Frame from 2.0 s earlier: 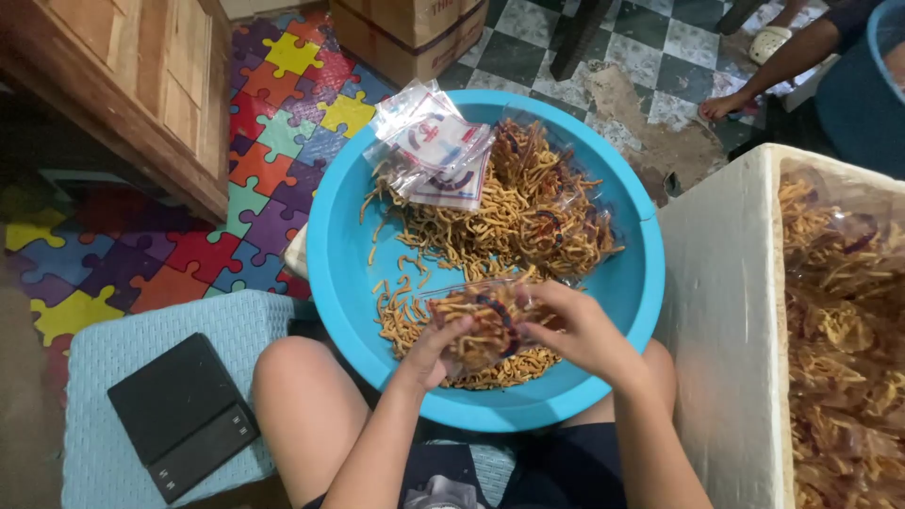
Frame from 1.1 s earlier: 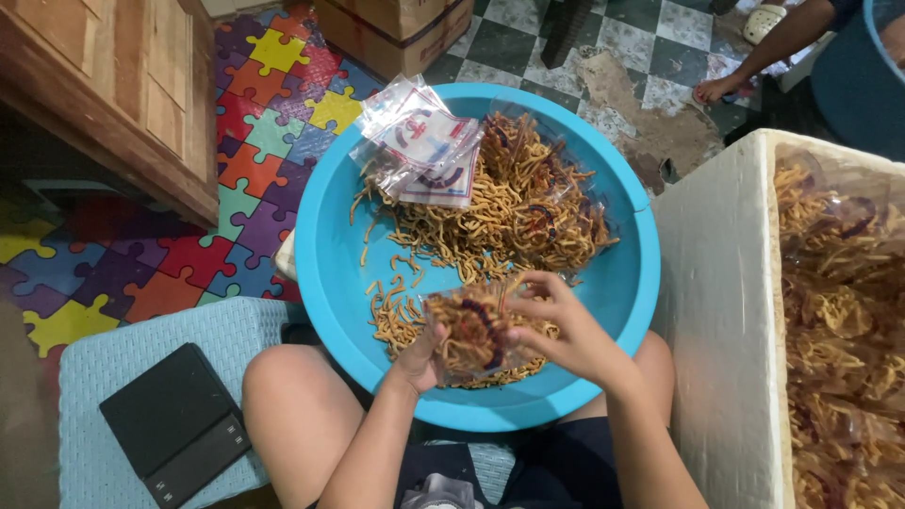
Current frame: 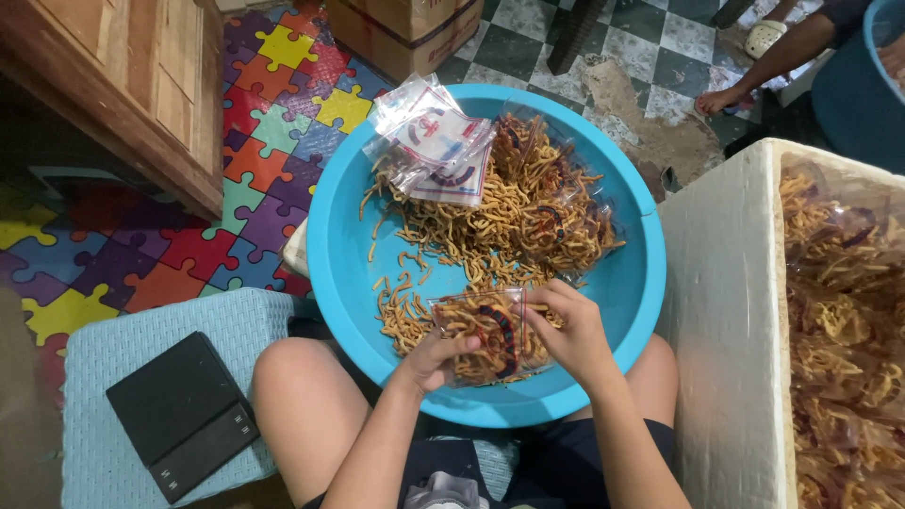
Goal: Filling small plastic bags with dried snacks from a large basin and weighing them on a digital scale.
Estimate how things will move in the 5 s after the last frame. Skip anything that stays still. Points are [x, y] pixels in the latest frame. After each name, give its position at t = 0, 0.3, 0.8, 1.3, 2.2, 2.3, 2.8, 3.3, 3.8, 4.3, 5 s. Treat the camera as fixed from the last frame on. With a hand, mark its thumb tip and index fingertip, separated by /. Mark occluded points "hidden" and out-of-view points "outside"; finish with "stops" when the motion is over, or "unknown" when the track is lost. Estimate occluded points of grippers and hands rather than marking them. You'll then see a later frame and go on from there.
clear printed plastic snack bag: [488, 335] [483, 327] [480, 302] [559, 221] [566, 235] stops
clear printed plastic snack bag: hidden hidden hidden hidden [421, 220] [438, 251] [467, 341] [495, 343] [472, 314] [398, 261] [418, 260]
left hand: [480, 345]/[487, 314] [488, 339]/[491, 305] [444, 291]/[453, 292] [428, 287]/[431, 281] [392, 251]/[395, 256] [427, 267]/[428, 266] [482, 324]/[488, 350] [473, 350]/[495, 319] [479, 340]/[491, 328] [372, 290]/[354, 246] [397, 283]/[388, 241]
right hand: [516, 307]/[517, 302] [520, 310]/[507, 278] [508, 305]/[511, 333] [578, 186]/[585, 191] [454, 262]/[421, 241] [465, 293]/[440, 276] [480, 355]/[492, 359] [501, 341]/[508, 344] [472, 307]/[466, 303] [404, 325]/[401, 323] [493, 371]/[452, 337]

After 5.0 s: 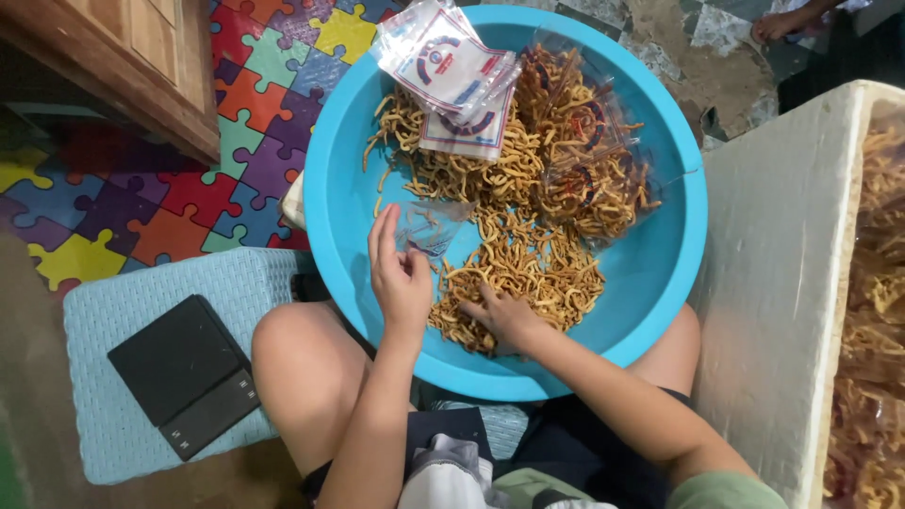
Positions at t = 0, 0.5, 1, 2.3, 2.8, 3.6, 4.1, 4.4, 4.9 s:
clear printed plastic snack bag: [428, 229] [451, 246] [472, 273] [471, 279] [463, 268] [456, 270] [460, 275] [468, 277] [495, 298]
left hand: [405, 254]/[395, 208] [435, 266]/[430, 219] [464, 293]/[477, 245] [464, 299]/[470, 253] [451, 287]/[450, 240] [443, 290]/[446, 244] [448, 292]/[450, 248] [455, 296]/[458, 251] [487, 315]/[492, 271]
right hand: [507, 340]/[464, 303] [510, 344]/[482, 319] [541, 307]/[537, 275] [524, 287]/[525, 276] [462, 351]/[464, 291] [501, 312]/[502, 284] [507, 336]/[501, 309] [550, 313]/[547, 299] [519, 296]/[515, 279]

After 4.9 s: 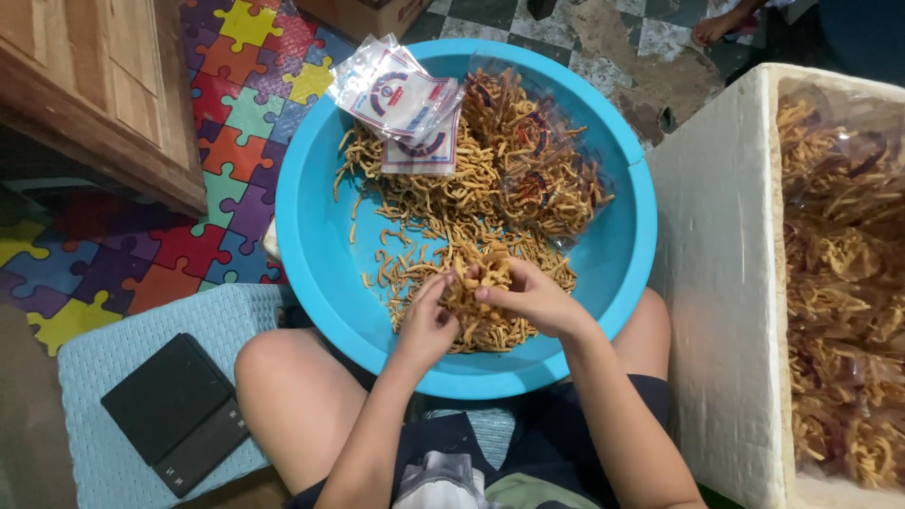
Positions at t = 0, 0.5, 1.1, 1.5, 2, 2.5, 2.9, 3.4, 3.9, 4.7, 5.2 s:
clear printed plastic snack bag: [461, 298] [452, 286] [469, 291] [469, 293] [476, 300] [467, 292] [474, 295] [464, 293] [460, 282] [444, 276] [534, 224]
left hand: [454, 314]/[455, 273] [435, 286]/[436, 267] [463, 320]/[456, 273] [452, 312]/[454, 273] [444, 303]/[464, 285] [445, 300]/[458, 273] [446, 301]/[463, 277] [402, 257]/[387, 237] [441, 283]/[442, 265] [436, 290]/[441, 265] [417, 258]/[415, 243]
right hand: [481, 292]/[477, 277] [502, 271]/[501, 258] [466, 277]/[469, 266] [475, 285]/[472, 274] [522, 293]/[533, 260] [481, 287]/[478, 289] [504, 303]/[499, 283] [484, 283]/[491, 296] [504, 250]/[488, 258] [502, 285]/[488, 275] [554, 213]/[556, 223]

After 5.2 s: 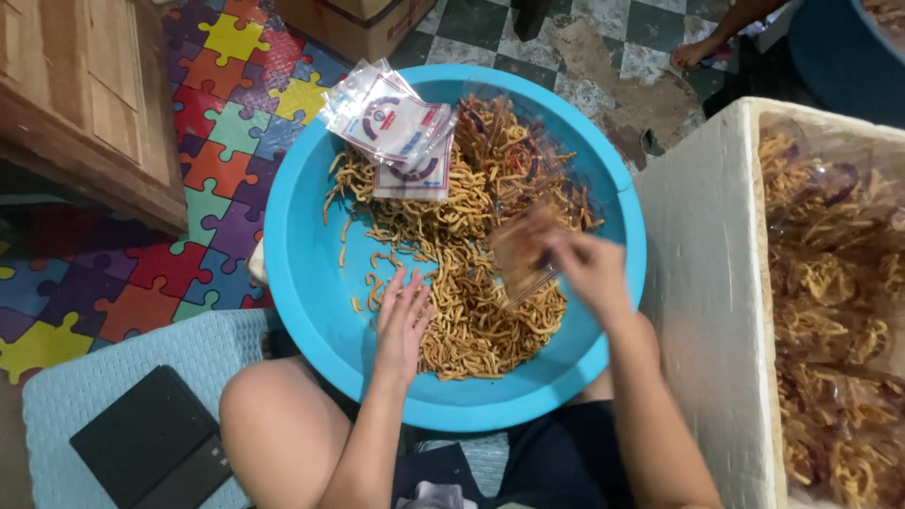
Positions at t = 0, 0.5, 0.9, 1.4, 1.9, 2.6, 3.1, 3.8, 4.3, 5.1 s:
clear printed plastic snack bag: [527, 252] [585, 181] [581, 173] stops
clear printed plastic snack bag: hidden hidden hidden [393, 122] [393, 122] [402, 138] [417, 135] [392, 141] [447, 331] [487, 329]
left hand: [411, 289]/[407, 271] [430, 278]/[417, 261] [431, 277]/[428, 261] [414, 274]/[410, 256] [410, 271]/[408, 254] [410, 273]/[408, 256] [408, 275]/[408, 257] [399, 267]/[383, 250] [453, 322]/[437, 333] [465, 348]/[485, 337]
right hand: [548, 242]/[549, 251] [610, 172]/[616, 170] [600, 143]/[600, 142] [408, 176]/[405, 144] [418, 164]/[421, 160] [418, 180]/[433, 178] [424, 176]/[410, 143] [430, 172]/[431, 185] [499, 266]/[499, 265] [501, 312]/[516, 337]

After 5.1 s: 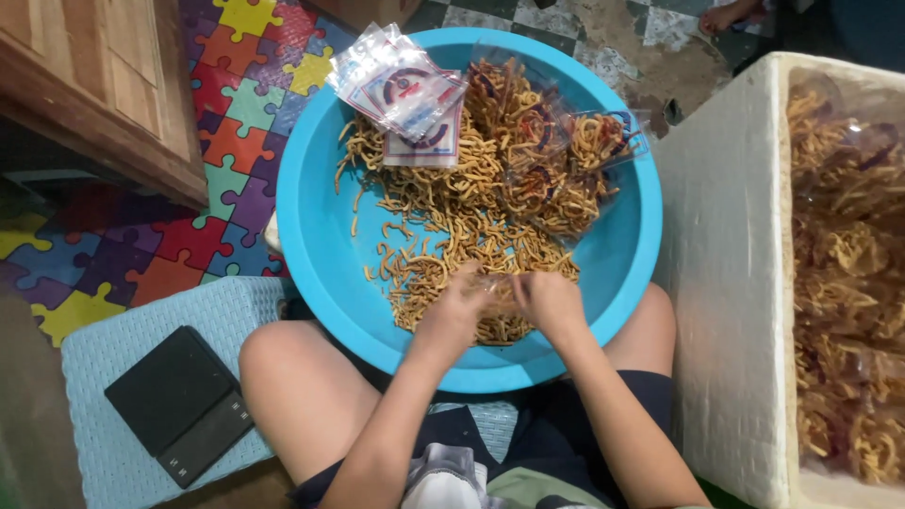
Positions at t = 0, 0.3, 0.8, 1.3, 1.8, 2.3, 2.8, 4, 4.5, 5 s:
clear printed plastic snack bag: [496, 294] [453, 281] [344, 182] [348, 178] [358, 187] [390, 214] [410, 270] [453, 277] [442, 282] [445, 273]
left hand: [474, 311]/[494, 300] [419, 297]/[435, 264] [318, 211]/[304, 169] [326, 207]/[316, 167] [331, 212]/[323, 172] [364, 246]/[362, 201] [381, 295]/[383, 252] [449, 298]/[451, 256] [440, 298]/[436, 257] [437, 299]/[443, 249]
right hand: [512, 278]/[526, 304] [502, 244]/[500, 249] [449, 289]/[451, 260] [373, 247]/[382, 218] [412, 268]/[433, 251] [443, 277]/[457, 268] [467, 340]/[445, 289] [463, 253]/[457, 221] [431, 301]/[430, 266] [468, 276]/[468, 253]

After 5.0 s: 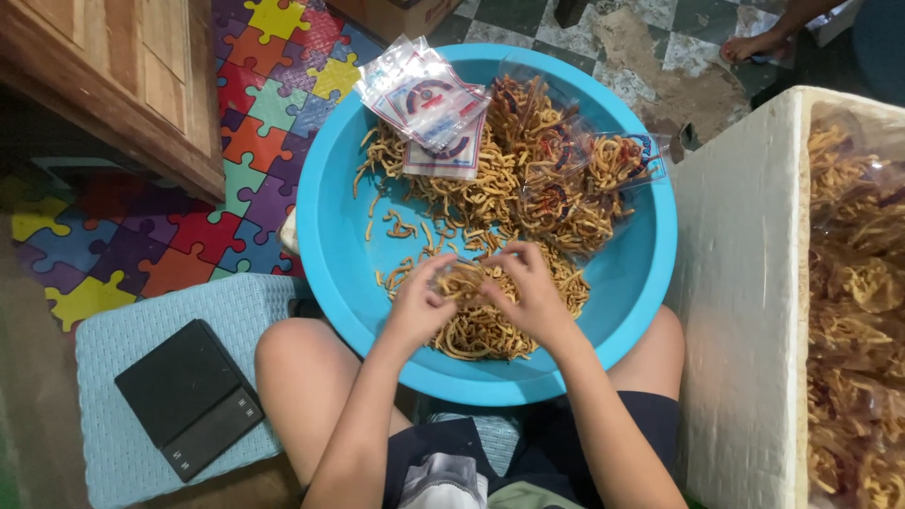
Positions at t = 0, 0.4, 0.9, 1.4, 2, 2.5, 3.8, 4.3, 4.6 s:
clear printed plastic snack bag: [460, 283] [446, 270] [443, 270] [445, 271] [465, 284] [473, 291] [478, 283] [464, 286] [443, 293]
left hand: [450, 308]/[458, 259] [430, 292]/[432, 246] [429, 291]/[431, 247] [432, 291]/[434, 248] [459, 312]/[467, 263] [456, 309]/[468, 268] [455, 294]/[467, 261] [440, 286]/[466, 256] [422, 255]/[421, 225]
right hand: [482, 287]/[484, 265] [458, 313]/[490, 287] [468, 353]/[467, 309] [490, 310]/[492, 288] [493, 268]/[508, 236] [503, 273]/[503, 259] [503, 292]/[501, 245] [474, 316]/[485, 303] [463, 299]/[470, 312]

